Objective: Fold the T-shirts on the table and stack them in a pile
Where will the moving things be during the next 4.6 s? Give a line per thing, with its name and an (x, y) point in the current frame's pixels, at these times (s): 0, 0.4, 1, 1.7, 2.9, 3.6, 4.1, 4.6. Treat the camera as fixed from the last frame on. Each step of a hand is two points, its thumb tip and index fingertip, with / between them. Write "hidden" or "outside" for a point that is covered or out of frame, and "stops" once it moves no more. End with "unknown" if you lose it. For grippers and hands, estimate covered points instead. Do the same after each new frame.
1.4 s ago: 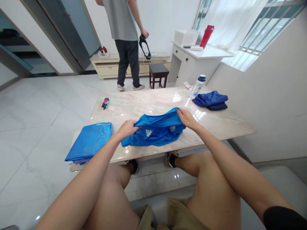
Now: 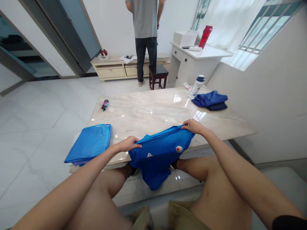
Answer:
bright blue T-shirt with white logos: (157, 155) (156, 142) (149, 139) (148, 134) (149, 132) (150, 133) (149, 129) (148, 128)
left hand: (144, 146)/(137, 148) (137, 132)/(130, 136) (123, 120)/(121, 123) (120, 106)/(121, 105) (134, 152)/(132, 131) unknown
right hand: (181, 127)/(182, 128) (179, 115)/(180, 115) (173, 110)/(176, 111) (166, 99)/(165, 95) (165, 145)/(163, 128) (172, 122)/(173, 122) (177, 121)/(175, 120) (179, 123)/(180, 125)

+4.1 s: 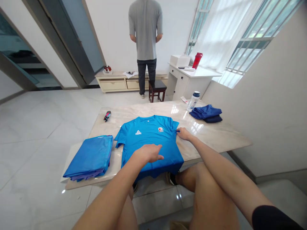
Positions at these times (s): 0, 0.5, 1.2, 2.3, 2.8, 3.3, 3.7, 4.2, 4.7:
left hand: (163, 159)/(161, 149) (161, 157)/(159, 148) (152, 158)/(151, 155) (152, 154)/(150, 152) (152, 153)/(150, 152) (151, 154)/(149, 153) (152, 154)/(150, 152) (155, 152)/(152, 151) (154, 152)/(152, 151)
right hand: (178, 132)/(175, 132) (180, 135)/(180, 137) unknown

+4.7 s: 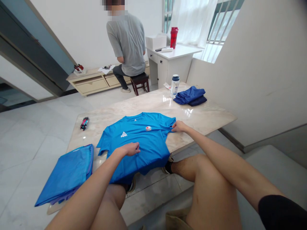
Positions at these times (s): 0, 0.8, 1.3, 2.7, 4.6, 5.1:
left hand: (139, 151)/(138, 151) (141, 152)/(139, 150) (131, 156)/(132, 156) (130, 158)/(128, 155) unknown
right hand: (170, 132)/(172, 129) (174, 130)/(180, 131) (171, 118)/(175, 118) (174, 123)/(180, 125) (160, 123)/(160, 123) (159, 122)/(159, 123)

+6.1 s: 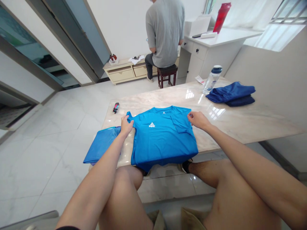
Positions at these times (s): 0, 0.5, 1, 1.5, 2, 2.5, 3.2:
bright blue T-shirt with white logos: (162, 134) (165, 135) (166, 135) (166, 135) (160, 128) (156, 125) (155, 127)
left hand: (132, 120)/(130, 115) (146, 120)/(146, 115) (151, 116)/(147, 114) (152, 120)/(147, 118) (140, 97)/(137, 97) (131, 124)/(133, 123) (139, 132)/(141, 132)
right hand: (189, 116)/(187, 119) (192, 116)/(190, 116) (183, 113)/(187, 106) (181, 116)/(183, 112) (174, 87)/(175, 86) (180, 116)/(179, 115) (177, 126)/(174, 126)

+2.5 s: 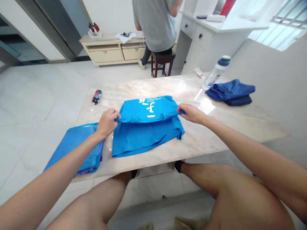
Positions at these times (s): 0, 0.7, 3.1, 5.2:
bright blue T-shirt with white logos: (149, 124) (147, 125) (148, 127) (151, 134)
left hand: (116, 121)/(119, 120) (127, 132)/(130, 131) (126, 126)/(123, 124) (188, 162)/(184, 155)
right hand: (179, 113)/(177, 113) (174, 126)/(170, 125) (179, 127)/(182, 126) unknown

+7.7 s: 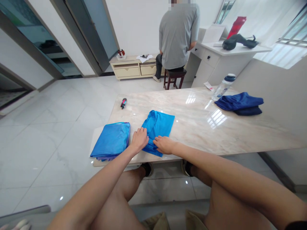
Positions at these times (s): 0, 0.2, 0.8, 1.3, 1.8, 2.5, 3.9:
bright blue T-shirt with white logos: (157, 130) (157, 131) (160, 140) (161, 141) stops
left hand: (147, 136)/(146, 133) (142, 130)/(143, 131) (148, 140)/(143, 142) (155, 140)/(154, 139) (147, 137)/(147, 140) (145, 148)/(140, 149) (154, 133)/(154, 132)
right hand: (157, 149)/(155, 144) (159, 148)/(157, 145) (168, 151)/(168, 150) (167, 124)/(165, 124) (157, 121)/(157, 118) (161, 116)/(158, 116) (157, 117)/(158, 123)

